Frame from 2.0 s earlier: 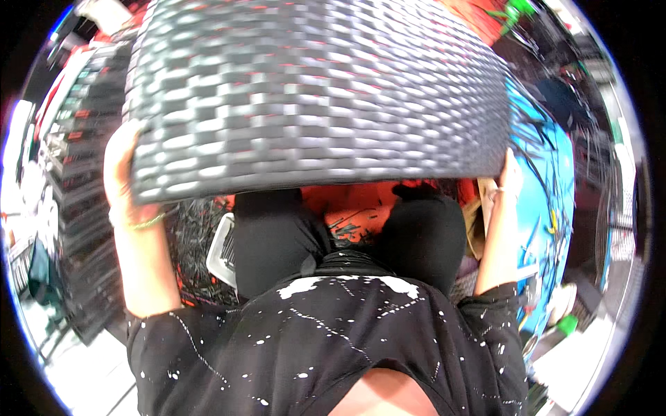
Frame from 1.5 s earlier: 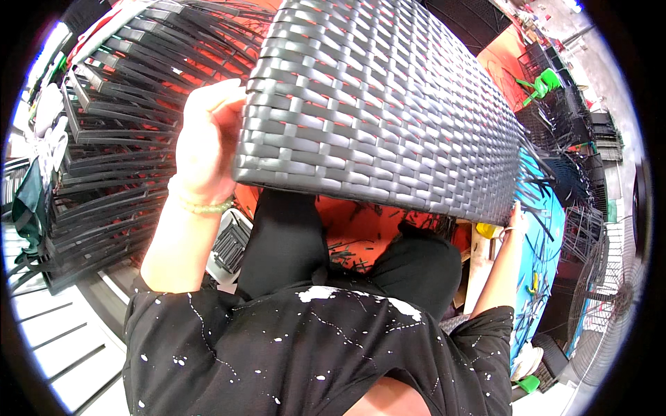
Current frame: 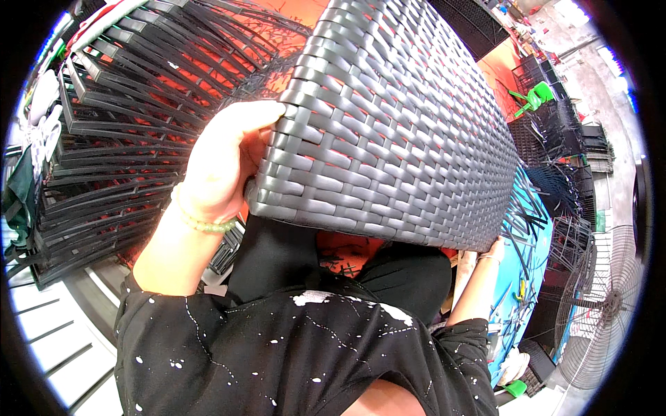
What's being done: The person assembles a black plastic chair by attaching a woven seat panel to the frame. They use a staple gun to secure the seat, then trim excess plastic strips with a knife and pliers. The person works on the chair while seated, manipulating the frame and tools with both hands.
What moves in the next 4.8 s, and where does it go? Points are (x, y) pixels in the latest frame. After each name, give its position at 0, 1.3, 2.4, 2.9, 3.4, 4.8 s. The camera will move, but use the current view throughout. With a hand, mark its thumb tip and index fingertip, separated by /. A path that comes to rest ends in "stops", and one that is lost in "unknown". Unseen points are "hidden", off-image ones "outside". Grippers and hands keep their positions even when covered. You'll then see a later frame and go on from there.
black woven chair frame: (390, 140) (404, 153) (393, 136) (399, 134) (394, 133) (412, 147)
left hand: (255, 109)/(297, 115) (185, 129)/(213, 89) (265, 156)/(286, 127) (267, 145)/(280, 111) (227, 138)/(241, 107) (195, 123)/(217, 94)

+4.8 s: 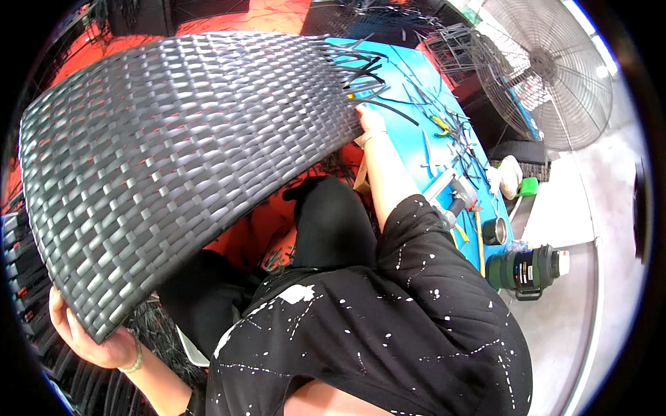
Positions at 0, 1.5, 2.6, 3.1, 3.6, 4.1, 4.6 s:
black woven chair frame: (187, 151) (204, 148) (208, 140) (238, 131) (226, 138) (218, 145) (206, 166)
left hand: (69, 320)/(60, 291) (99, 327)/(78, 294) (95, 312)/(83, 286) (125, 319)/(106, 295) (112, 318)/(78, 275) (110, 325)/(94, 295) (106, 322)/(122, 309)
right hand: (349, 104)/(342, 108) (378, 110)/(383, 116) (370, 116)/(363, 119) (372, 115)/(364, 118) (373, 118)/(364, 122) (375, 122)/(366, 125) (373, 130)/(361, 133)

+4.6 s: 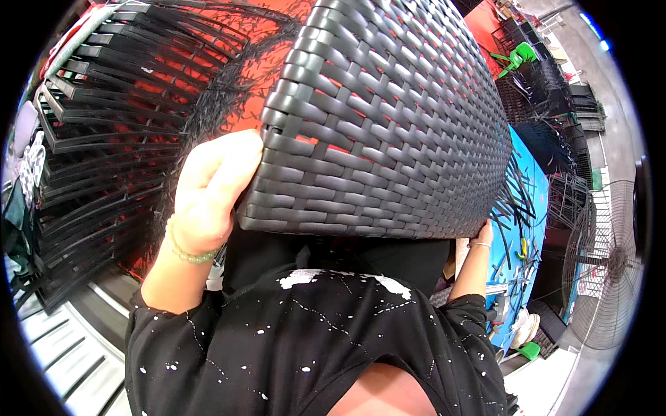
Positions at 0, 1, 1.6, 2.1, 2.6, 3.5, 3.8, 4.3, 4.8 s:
black woven chair frame: (380, 130) (379, 128) (370, 129) (369, 119) (382, 129) (401, 33) (368, 81) (386, 175) (394, 225)
left hand: (245, 152)/(276, 160) (244, 155)/(241, 87) (234, 157)/(239, 93) (166, 133)/(183, 85) (130, 144)/(145, 101) (203, 71)/(216, 72) (259, 76)/(275, 85) (302, 106)/(309, 97) (299, 230)/(298, 226)
right hand: (486, 216)/(476, 211) (488, 217)/(479, 212) (488, 216)/(480, 213) (482, 212)/(473, 211) (482, 219)/(469, 220) (581, 109)/(561, 99) (411, 62)/(425, 85) (389, 228)/(414, 219) (394, 279)/(397, 270)

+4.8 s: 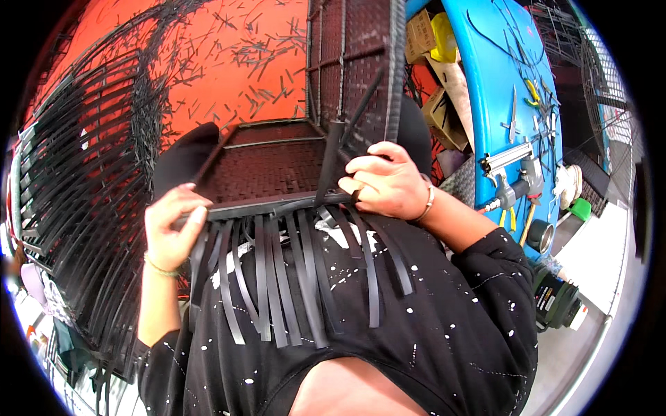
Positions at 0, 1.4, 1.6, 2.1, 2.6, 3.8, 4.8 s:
black woven chair frame: (310, 135) (301, 151) (298, 147) (299, 143) (300, 133) (305, 133) (300, 138)
left hand: (203, 209)/(203, 204) (260, 231)/(248, 220) (264, 232)/(248, 218) (260, 215)/(241, 209) (252, 196)/(230, 199) (321, 204)/(296, 175) (322, 202)/(300, 173)
right hand: (353, 196)/(346, 186) (354, 190)/(349, 183) (359, 181)/(357, 175) (349, 175)/(349, 172) (338, 176)/(334, 172) (346, 181)/(328, 203) (370, 198)/(365, 192)

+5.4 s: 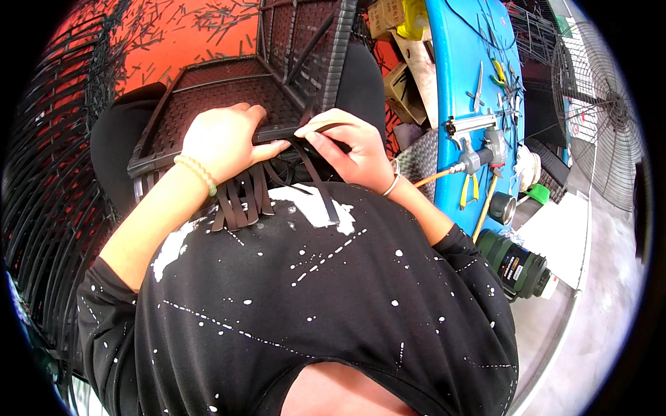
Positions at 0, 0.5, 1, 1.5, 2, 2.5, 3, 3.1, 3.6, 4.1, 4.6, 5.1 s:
black woven chair frame: (260, 75) (257, 75) (260, 73) (258, 69) (249, 69) (253, 75) (258, 74) (258, 74) (255, 72) (254, 70) (257, 63) (261, 55)
left hand: (276, 147)/(256, 119) (280, 143)/(253, 118) (276, 144)/(256, 115) (277, 144)/(254, 123) (281, 143)/(251, 119) (280, 141)/(251, 113) (275, 139)/(254, 111) (275, 139)/(253, 111) (281, 140)/(249, 116) (280, 143)/(254, 122) (282, 144)/(258, 120) (284, 147)/(270, 121)
right hand: (312, 138)/(303, 133) (346, 89)/(321, 138) (296, 150)/(284, 137) (288, 96)/(284, 132) (300, 130)/(321, 166) (329, 114)/(293, 131) (310, 152)/(305, 141) (308, 140)/(305, 134) (314, 102)/(321, 127) (324, 122)/(334, 151) (321, 136)/(331, 158) (336, 124)/(327, 92)

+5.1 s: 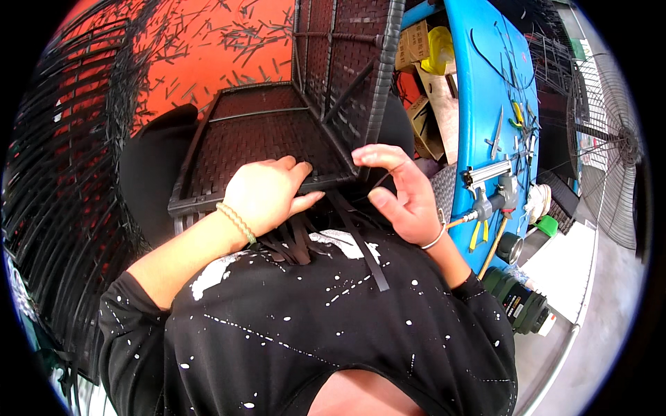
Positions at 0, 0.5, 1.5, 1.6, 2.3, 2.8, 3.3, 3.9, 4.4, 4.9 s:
black woven chair frame: (297, 109) (299, 107) (302, 114) (302, 115) (308, 117) (324, 64) (313, 89) (326, 95) (311, 88) (308, 90)
yellow-handled cutting pliers: (480, 231) (480, 231) (480, 231) (480, 231) (480, 231) (480, 231) (480, 226) (479, 220) (491, 171) (390, 112)
left hand: (314, 200)/(301, 171) (306, 209)/(305, 173) (303, 175)/(293, 152) (302, 169)/(290, 150) (322, 157)/(280, 140) (320, 97)/(287, 67) (281, 91)/(264, 96) (322, 126)/(283, 94) (330, 130)/(282, 104) (327, 131)/(283, 107)
right hand: (369, 197)/(362, 163) (340, 210)/(326, 183) (349, 186)/(339, 170) (353, 187)/(343, 173) (350, 218)/(343, 212) (414, 186)/(414, 172) (498, 190)/(496, 187) (470, 217)/(486, 226) (468, 170)/(497, 158) (389, 124)/(416, 84)

